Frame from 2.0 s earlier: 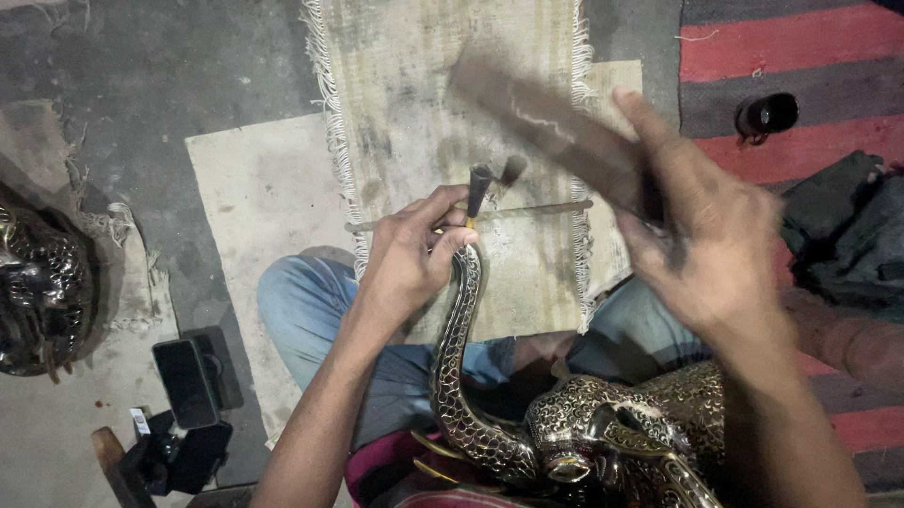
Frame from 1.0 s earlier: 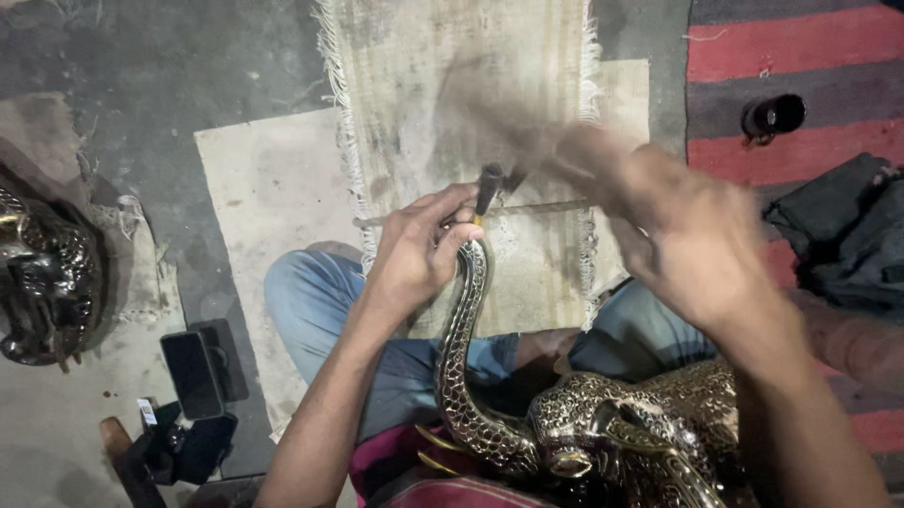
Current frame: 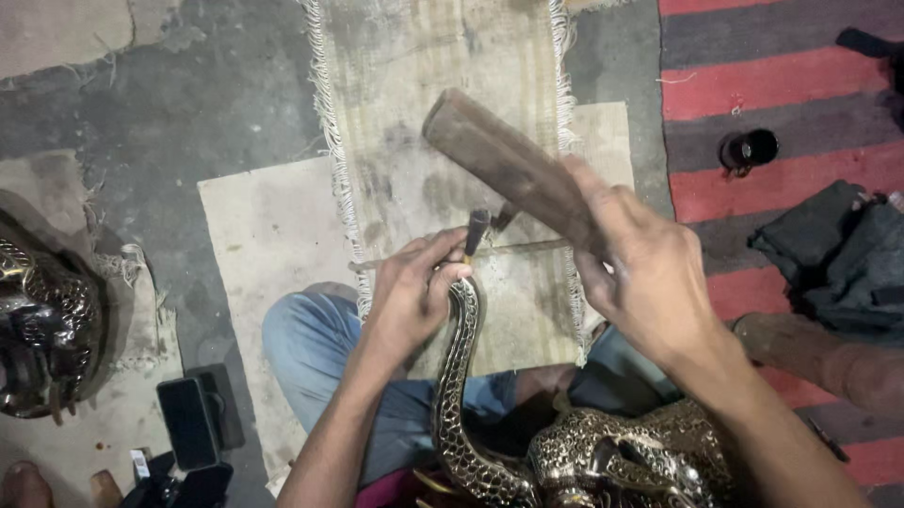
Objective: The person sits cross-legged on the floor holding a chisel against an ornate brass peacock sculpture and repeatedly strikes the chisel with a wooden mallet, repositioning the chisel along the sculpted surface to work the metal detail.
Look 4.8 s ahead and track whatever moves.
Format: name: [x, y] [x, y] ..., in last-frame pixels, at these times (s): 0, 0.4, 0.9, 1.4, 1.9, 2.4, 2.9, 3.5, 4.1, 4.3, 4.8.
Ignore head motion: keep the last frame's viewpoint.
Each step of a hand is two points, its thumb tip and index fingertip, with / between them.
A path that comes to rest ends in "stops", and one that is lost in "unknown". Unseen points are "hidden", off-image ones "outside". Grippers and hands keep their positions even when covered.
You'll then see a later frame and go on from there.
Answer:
wooden mallet: [520, 172] [507, 183] [494, 160] [497, 177] [483, 168] [488, 198] [498, 194] [505, 182] [487, 163] [489, 182] [528, 173]
metal chisel with yellow band: [475, 236] [461, 231] [468, 238] [457, 229] [457, 235] [461, 239] [462, 234] [464, 231] [445, 223] [445, 225] [427, 231]
left hand: [460, 264]/[464, 228] [462, 257]/[452, 222] [465, 265]/[457, 230] [461, 262]/[451, 225] [463, 263]/[453, 232] [464, 263]/[456, 228] [461, 261]/[454, 229] [457, 260]/[456, 224] [452, 250]/[444, 221] [452, 251]/[442, 219] [449, 258]/[438, 233]
right hand: [602, 259]/[574, 153] [601, 224]/[554, 148] [579, 220]/[550, 141] [605, 230]/[557, 141] [577, 223]/[534, 143] [604, 209]/[546, 161] [618, 222]/[555, 169] [582, 202]/[561, 142] [588, 202]/[542, 129] [604, 199]/[548, 149] [617, 233]/[599, 179]

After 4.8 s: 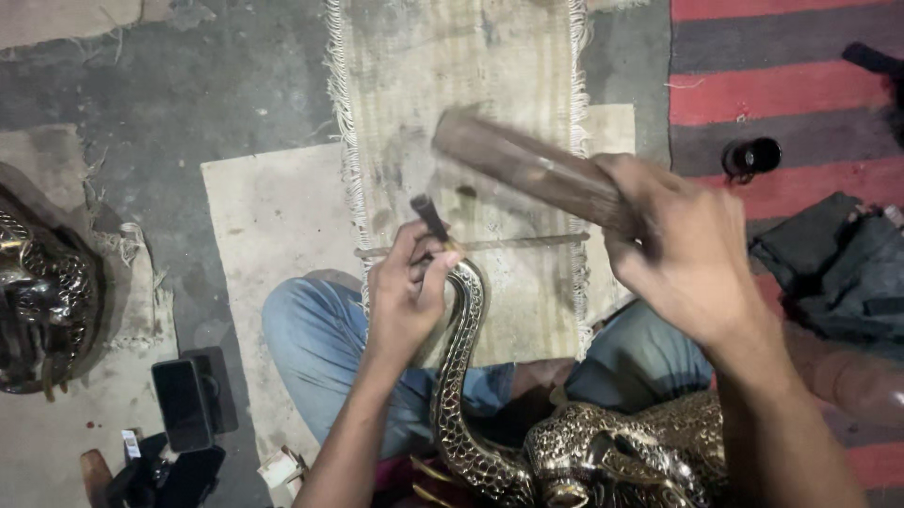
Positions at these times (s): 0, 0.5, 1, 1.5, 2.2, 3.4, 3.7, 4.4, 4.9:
wooden mallet: [537, 169] [606, 236] [562, 235] [587, 207] [574, 235] [596, 206] [563, 255] [568, 257] [595, 233]
metal chisel with yellow band: [432, 223] [494, 277] [501, 277] [500, 280] [500, 279] [499, 265] [495, 272] [501, 292] [502, 291]
left hand: [453, 251]/[443, 225] [484, 308]/[483, 273] [486, 306]/[490, 271] [487, 307]/[491, 271] [483, 307]/[489, 272] [486, 297]/[488, 259] [488, 298]/[489, 260] [483, 318]/[495, 280] [480, 318]/[494, 284]
right hand: [622, 232]/[606, 179] [608, 299]/[652, 250] [586, 308]/[594, 230] [600, 301]/[636, 208] [589, 312]/[610, 221] [609, 293]/[646, 228] [624, 328]/[617, 257] [592, 346]/[612, 287] [597, 334]/[614, 286]

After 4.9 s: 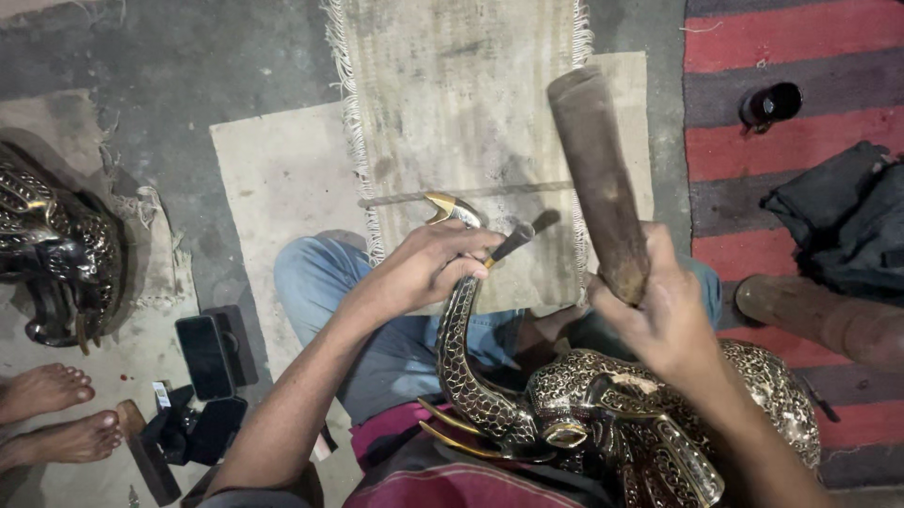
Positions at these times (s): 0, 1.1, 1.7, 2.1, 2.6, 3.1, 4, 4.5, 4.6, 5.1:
wooden mallet: [600, 183] [566, 234] [564, 228] [585, 235] [568, 231] [575, 229] [573, 228] [600, 206] [585, 212] [567, 229]
right hand: [600, 285]/[619, 238] [620, 318]/[618, 235] [626, 316]/[621, 226] [603, 311]/[634, 254] [605, 298]/[623, 243] [612, 305]/[627, 245] [624, 314]/[642, 252] [611, 286]/[642, 249] [612, 286]/[636, 246] [626, 313]/[626, 272]

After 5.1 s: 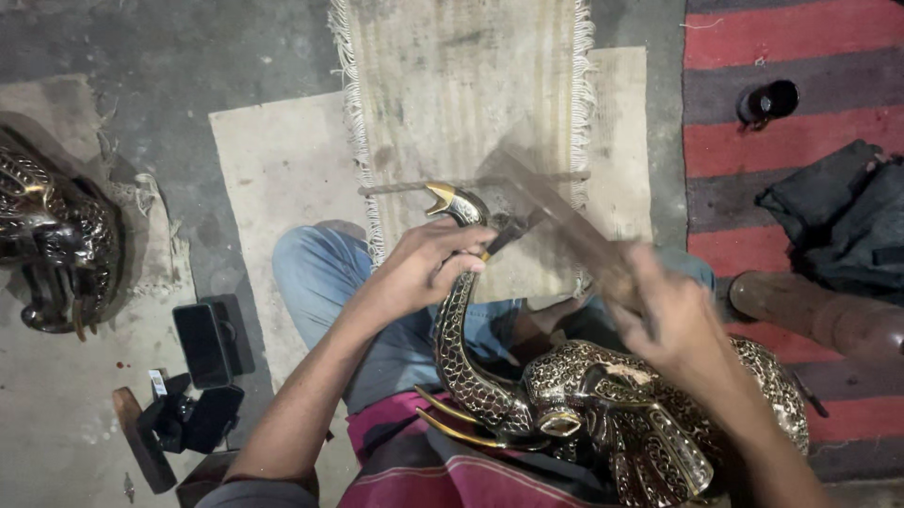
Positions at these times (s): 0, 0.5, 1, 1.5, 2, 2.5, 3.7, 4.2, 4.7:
wooden mallet: [565, 223] [621, 215] [549, 227] [540, 238] [590, 211] [575, 224] [534, 271] [554, 242] [540, 247]
metal chisel with yellow band: [500, 240] [496, 254] [492, 257] [491, 258] [498, 255] [492, 256] [469, 271] [473, 260] [484, 264]
left hand: [482, 263]/[491, 235] [474, 283]/[488, 250] [470, 281]/[486, 250] [469, 281]/[487, 247] [473, 279]/[486, 251] [469, 277]/[483, 247] [461, 288]/[463, 264] [458, 286]/[464, 257] [466, 286]/[472, 258]
right hand: [621, 307]/[622, 266] [584, 290]/[612, 273] [591, 297]/[611, 282] [607, 306]/[603, 275] [592, 295]/[609, 256] [599, 303]/[606, 261] [599, 343]/[601, 277] [572, 330]/[600, 287] [596, 326]/[591, 266]

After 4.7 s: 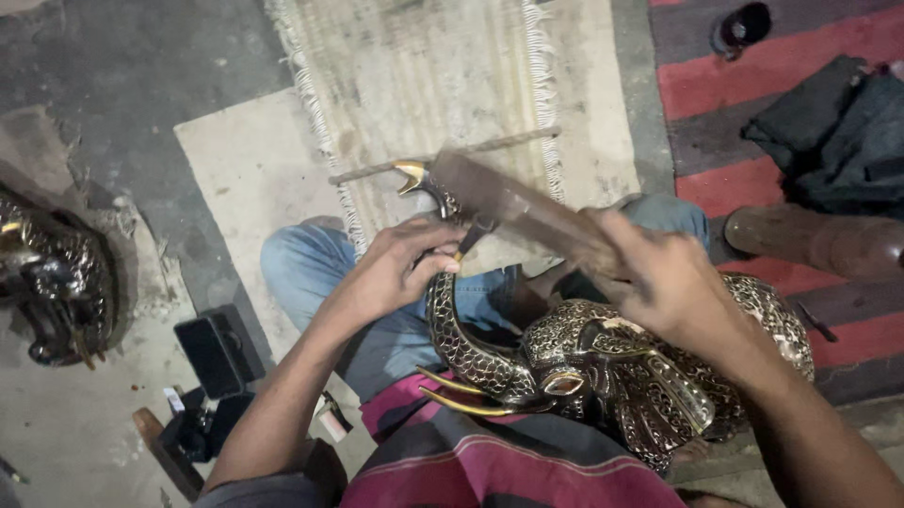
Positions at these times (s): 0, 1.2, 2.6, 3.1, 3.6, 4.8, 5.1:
wooden mallet: [525, 212] [541, 183] [550, 193] [563, 161] [522, 218] [521, 227] [538, 210]
right hand: [591, 283]/[579, 223] [586, 275]/[591, 191] [579, 265]/[589, 226] [569, 251]/[579, 219] [586, 273]/[589, 250] [595, 281]/[593, 246] [597, 273]/[600, 241]

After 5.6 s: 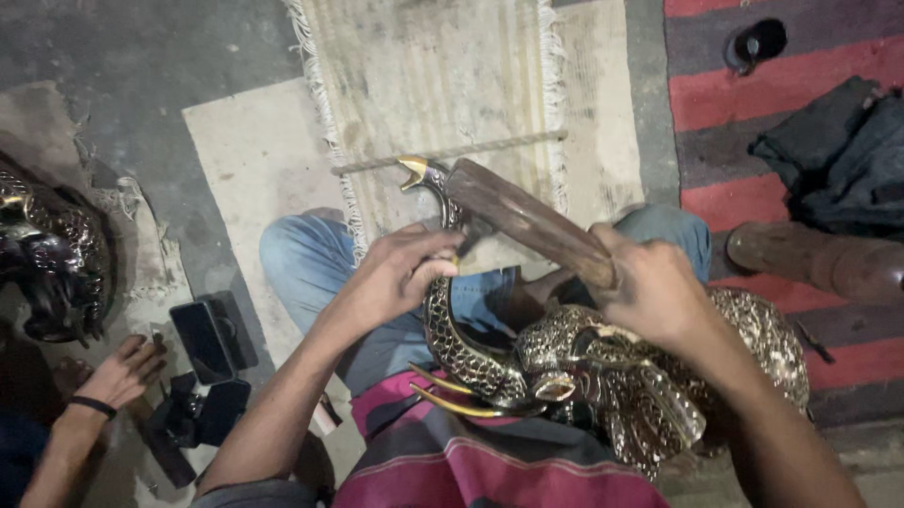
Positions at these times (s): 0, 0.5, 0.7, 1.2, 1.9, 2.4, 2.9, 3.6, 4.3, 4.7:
wooden mallet: [534, 222] [553, 224] [566, 201] [554, 223] [581, 196] [561, 210] [568, 182] [546, 217] [482, 187] [499, 210]
metal chisel with yellow band: [468, 241] [480, 258] [491, 253] [482, 257] [484, 255] [482, 256] [478, 242] [453, 255] [460, 262] [461, 260]
left hand: [456, 267]/[461, 235] [462, 286]/[471, 251] [469, 280]/[478, 247] [463, 282]/[471, 254] [463, 283]/[473, 256] [458, 281]/[474, 254] [464, 273]/[469, 239] [452, 285]/[445, 253] [452, 290]/[450, 264] [454, 288]/[453, 264]
right hand: [603, 293]/[595, 255] [568, 277]/[593, 241] [573, 263]/[593, 235] [596, 271]/[606, 247] [588, 277]/[594, 241] [596, 284]/[597, 235] [586, 263]/[602, 224] [573, 280]/[582, 246] [550, 267]/[541, 230] [584, 266]/[574, 225]

